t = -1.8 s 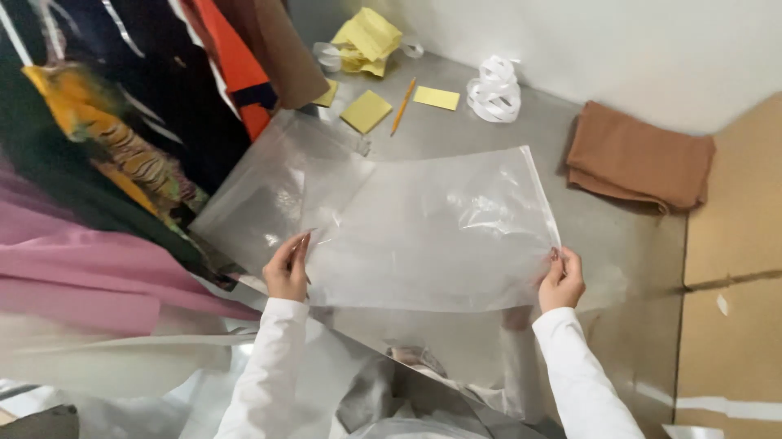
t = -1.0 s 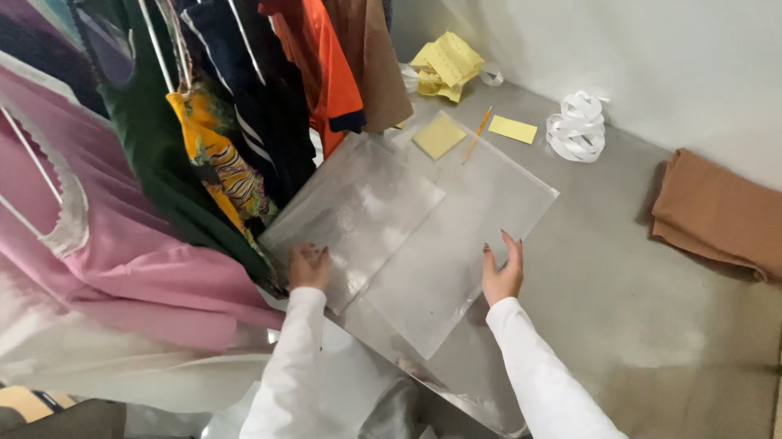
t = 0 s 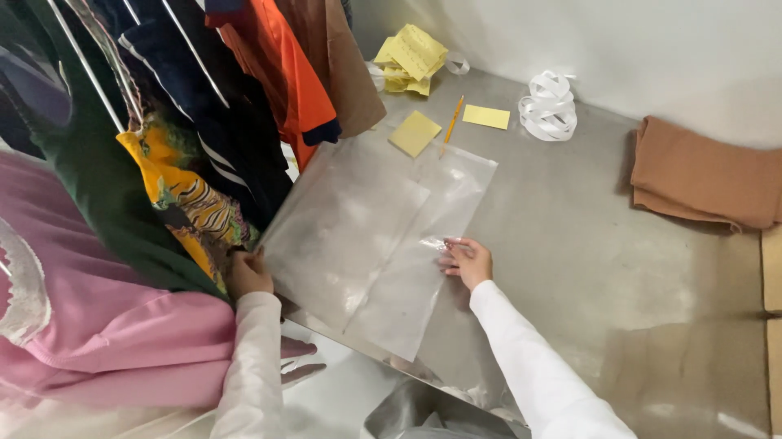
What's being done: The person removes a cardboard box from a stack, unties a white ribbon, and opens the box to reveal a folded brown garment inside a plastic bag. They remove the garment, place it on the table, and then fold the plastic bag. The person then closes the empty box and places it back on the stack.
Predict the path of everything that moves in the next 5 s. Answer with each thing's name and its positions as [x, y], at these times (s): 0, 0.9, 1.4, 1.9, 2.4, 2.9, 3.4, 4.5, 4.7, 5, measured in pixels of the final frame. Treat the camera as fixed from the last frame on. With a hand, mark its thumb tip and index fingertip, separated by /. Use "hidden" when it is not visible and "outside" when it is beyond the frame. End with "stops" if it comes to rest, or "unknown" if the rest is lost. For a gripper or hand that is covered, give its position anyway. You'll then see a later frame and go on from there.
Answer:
flat brown cardboard box: hidden hidden outside outside outside outside outside outside [718, 248] [598, 297]
white satin ribbon: hidden hidden outside outside outside outside outside outside outside [632, 269]
yellow handwritten note: hidden hidden hidden outside outside outside outside outside [644, 150] [537, 231]
left hand: [260, 248]/[253, 254] [383, 274]/[366, 239] [512, 270]/[507, 247] outside outside outside outside [611, 182]/[542, 156] [497, 221]/[460, 205] [467, 274]/[427, 263]
right hand: [451, 245]/[452, 239] [490, 259]/[488, 255] [646, 353]/[650, 334] outside outside outside unknown

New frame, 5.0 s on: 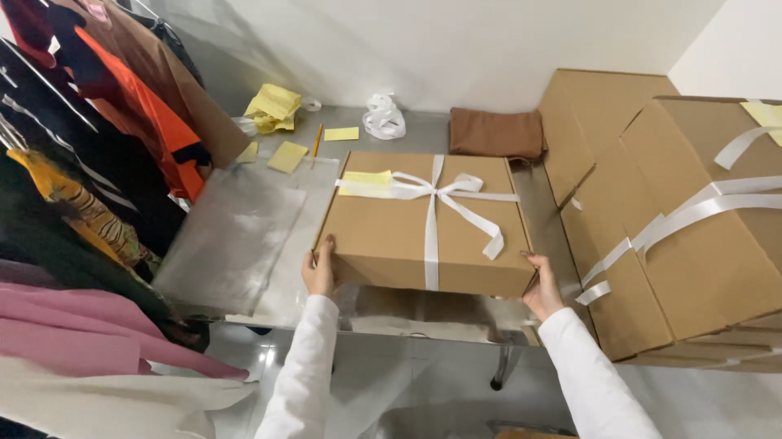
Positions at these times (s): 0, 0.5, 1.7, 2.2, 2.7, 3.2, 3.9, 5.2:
flat brown cardboard box: [428, 219] [430, 233] [448, 236] stops
white satin ribbon: [435, 190] [436, 210] [445, 212] stops
yellow handwritten note: [367, 183] [372, 200] [390, 207] [445, 166] [404, 173] [385, 163] [388, 166] [394, 183]
left hand: [335, 233]/[314, 244] [350, 263]/[338, 265] [333, 217]/[343, 214] [372, 188]/[378, 184] [394, 178]/[392, 155] [376, 167]/[374, 149] [378, 164]/[379, 159] [394, 177]/[395, 171]
right hand: [528, 251]/[516, 252] [518, 259]/[515, 264] [408, 192]/[409, 190] [432, 181]/[431, 180] [428, 160]/[431, 156] [407, 164]/[405, 149] [410, 168]/[409, 160] [398, 172]/[400, 175]

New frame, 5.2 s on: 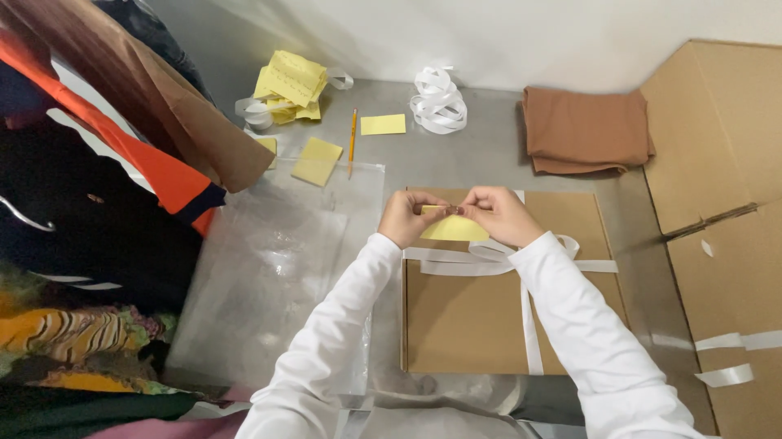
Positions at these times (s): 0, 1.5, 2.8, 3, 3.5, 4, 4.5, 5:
white satin ribbon: [508, 261] [508, 261] [519, 250] [523, 245] [582, 277] [558, 260] [566, 255] [553, 251]
yellow handwritten note: [453, 226] [393, 132] [387, 114] stops
left hand: [450, 211]/[452, 202] [355, 144]/[364, 146] [462, 241]/[462, 215] [463, 241]/[461, 215] [467, 241]/[465, 220] [470, 243]/[470, 228] stops
right hand: [458, 208]/[459, 211] [411, 125]/[413, 123] [536, 274]/[546, 271] [537, 276]/[540, 274] [716, 323]/[710, 320] [599, 276]/[602, 266] [570, 266]/[567, 264] [542, 242]/[554, 231]

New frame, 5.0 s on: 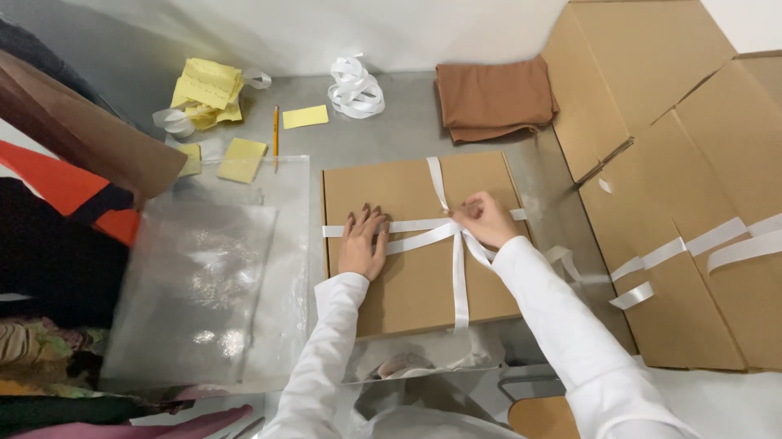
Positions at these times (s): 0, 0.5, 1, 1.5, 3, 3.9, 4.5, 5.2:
flat brown cardboard box: [428, 244] [428, 244] [428, 244] [428, 244] [403, 238] [303, 252] [305, 259] [424, 217]
white satin ribbon: [457, 224] [496, 238] [643, 293] [684, 292] [439, 102] [481, 163] [477, 185] [446, 159]
left hand: [389, 231]/[387, 216] [388, 232]/[389, 216] [382, 231]/[385, 219] [375, 230]/[379, 219] [305, 249]/[311, 246] [181, 275]/[196, 264] [182, 281]/[196, 270] [346, 211]/[331, 221]
right hand: [455, 219]/[467, 206] [498, 196]/[494, 194] [718, 244]/[687, 216] [664, 259]/[679, 264] [449, 98]/[454, 94] [529, 124]/[543, 128] [443, 208]/[455, 195] [456, 132]/[435, 117]

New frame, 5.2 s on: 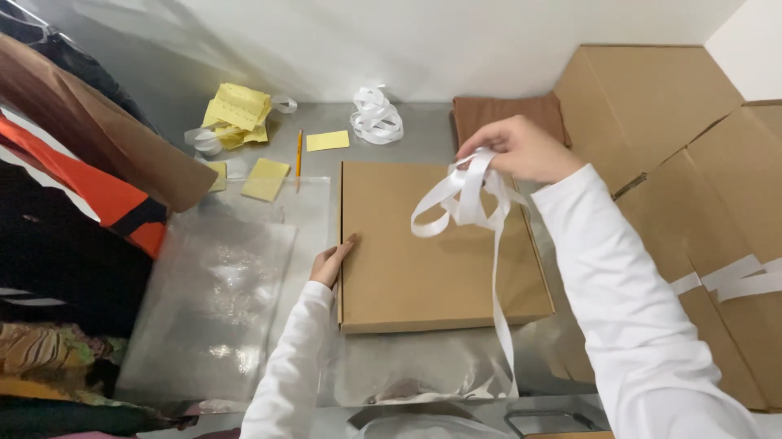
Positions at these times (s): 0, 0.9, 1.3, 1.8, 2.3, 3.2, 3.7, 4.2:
white satin ribbon: [470, 195] [399, 183] [380, 199] [352, 217] [411, 223] [389, 189] [376, 157] [386, 113]
left hand: [365, 237]/[348, 246] [397, 208]/[395, 199] [353, 153]/[360, 145] [350, 150]/[355, 143] [420, 209]/[419, 193] [369, 166]/[376, 165] [379, 160]/[375, 156] [381, 93]/[383, 100]
right hand: [478, 169]/[458, 154] [428, 142]/[420, 124] [406, 217]/[406, 198] [413, 286]/[417, 296] [420, 204]/[410, 201] [417, 190]/[416, 192] [406, 130]/[406, 139] [426, 116]/[424, 119]

